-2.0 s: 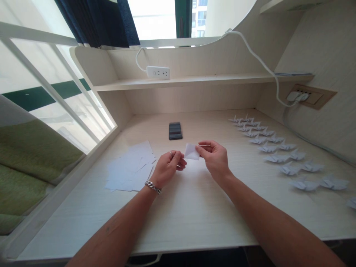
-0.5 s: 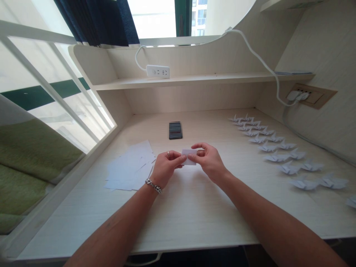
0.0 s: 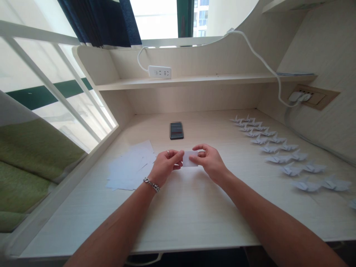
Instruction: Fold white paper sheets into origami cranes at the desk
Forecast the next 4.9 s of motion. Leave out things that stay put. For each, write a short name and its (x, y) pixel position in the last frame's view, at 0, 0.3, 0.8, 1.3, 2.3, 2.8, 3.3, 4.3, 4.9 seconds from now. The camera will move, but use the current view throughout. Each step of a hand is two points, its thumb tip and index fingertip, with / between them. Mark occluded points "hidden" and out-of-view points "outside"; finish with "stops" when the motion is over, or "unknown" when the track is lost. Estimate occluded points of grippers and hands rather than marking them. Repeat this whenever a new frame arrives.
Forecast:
folded white paper: (190, 158) (190, 158) (190, 158) (191, 164) (183, 153) (186, 153) (186, 155) (182, 156) (184, 161)
left hand: (185, 153)/(182, 159) (191, 162)/(184, 166) (187, 153)/(184, 162) (193, 165)/(188, 171) (190, 156)/(186, 161) (191, 157)/(188, 162) (191, 157)/(187, 164) (187, 157)/(182, 158) (188, 157)/(181, 158)
right hand: (189, 156)/(192, 150) (190, 155)/(193, 149) (189, 157)/(192, 150) (190, 154)/(191, 149) (187, 155)/(191, 149) (192, 149)/(198, 145) (188, 153)/(191, 155) (184, 162)/(184, 161) (186, 155)/(188, 159)

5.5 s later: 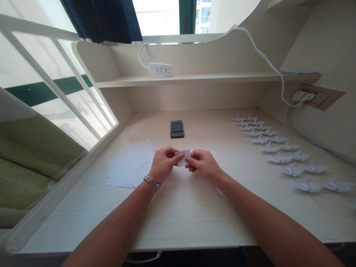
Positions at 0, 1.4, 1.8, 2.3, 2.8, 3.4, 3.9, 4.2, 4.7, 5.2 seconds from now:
folded white paper: (183, 158) (184, 162) (184, 163) (184, 165) (185, 166) (186, 167) (186, 162) (185, 163) stops
left hand: (186, 154)/(180, 156) (186, 160)/(184, 159) (186, 161)/(184, 159) (184, 160)/(184, 159) (185, 162)/(185, 162) (184, 163)/(185, 161) (185, 154)/(182, 149) (185, 155)/(180, 151) (186, 156)/(182, 150) (182, 150)/(179, 148)

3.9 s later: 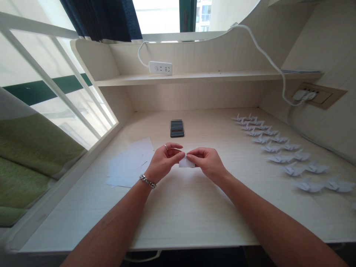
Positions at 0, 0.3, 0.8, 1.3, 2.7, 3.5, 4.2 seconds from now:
right hand: (186, 155)/(186, 156) (184, 158)/(184, 158) (185, 156)/(185, 157) (183, 159)/(184, 158) (184, 162)/(186, 162) (183, 163)/(185, 165) (184, 163)/(185, 167)

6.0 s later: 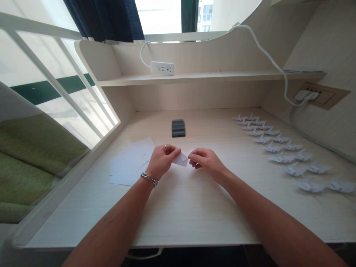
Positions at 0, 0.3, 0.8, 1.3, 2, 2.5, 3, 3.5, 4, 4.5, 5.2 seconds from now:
folded white paper: (180, 159) (186, 165) (185, 159) (190, 170) (190, 162) (184, 153) (187, 153) (187, 154) (185, 158) stops
left hand: (182, 149)/(179, 153) (190, 155)/(186, 159) (186, 149)/(182, 153) (185, 166)/(187, 170) (190, 162)/(187, 163) (190, 157)/(187, 154) (188, 157)/(186, 150) (191, 159)/(188, 154) (191, 158)/(190, 157) stops
right hand: (189, 156)/(190, 160) (188, 159)/(188, 161) (189, 154)/(189, 157) (190, 163)/(193, 169) (191, 155)/(193, 161) (189, 157)/(191, 162) (192, 153)/(195, 154) (191, 153)/(194, 154) (190, 157)/(191, 156) (192, 156)/(192, 153) (192, 156)/(192, 153)

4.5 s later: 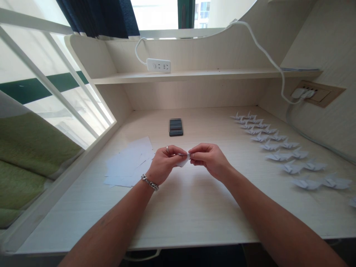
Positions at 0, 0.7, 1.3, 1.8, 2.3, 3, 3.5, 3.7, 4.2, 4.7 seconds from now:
left hand: (188, 156)/(186, 155) (188, 157)/(187, 158) (187, 157)/(186, 158) (187, 156)/(187, 157) (189, 159)/(188, 160) (186, 160)/(187, 157) (187, 156)/(185, 152) (186, 155)/(184, 151) (188, 158)/(184, 150) (186, 155)/(180, 148)

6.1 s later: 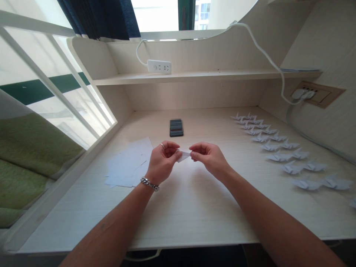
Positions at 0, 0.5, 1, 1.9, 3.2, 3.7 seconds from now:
left hand: (184, 152)/(178, 148) (183, 151)/(177, 148) (186, 153)/(184, 149) (186, 155)/(184, 158) (182, 152)/(179, 156) (188, 157)/(187, 162)
right hand: (189, 154)/(190, 149) (192, 152)/(192, 147) (190, 154)/(190, 159) (188, 157)/(188, 162) (195, 160)/(195, 163) (191, 154)/(190, 157)

